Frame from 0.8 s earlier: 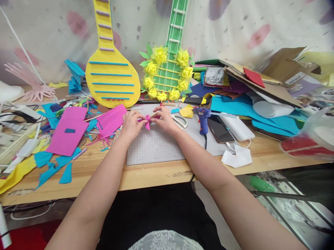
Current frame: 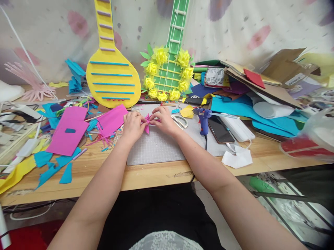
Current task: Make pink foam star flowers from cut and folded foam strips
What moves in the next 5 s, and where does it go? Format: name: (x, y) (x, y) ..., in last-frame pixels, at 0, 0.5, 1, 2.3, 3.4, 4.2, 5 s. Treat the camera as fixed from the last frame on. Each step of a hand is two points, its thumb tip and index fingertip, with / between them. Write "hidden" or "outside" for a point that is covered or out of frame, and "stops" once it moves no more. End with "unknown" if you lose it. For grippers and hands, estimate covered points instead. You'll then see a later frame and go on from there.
pink foam star flower: (147, 123) (148, 124) (150, 125) (151, 124) (149, 122) (151, 118) (151, 116)
left hand: (148, 122)/(147, 122) (150, 122)/(148, 123) (152, 122)/(152, 126) (152, 122)/(150, 122) (147, 120)/(143, 114) (151, 125)/(152, 116) (150, 119)/(151, 120)
right hand: (148, 122)/(149, 122) (150, 122)/(150, 122) (152, 125)/(152, 123) (154, 122)/(153, 122) (152, 121)/(152, 124) (154, 118)/(155, 119) (154, 117)/(155, 118)

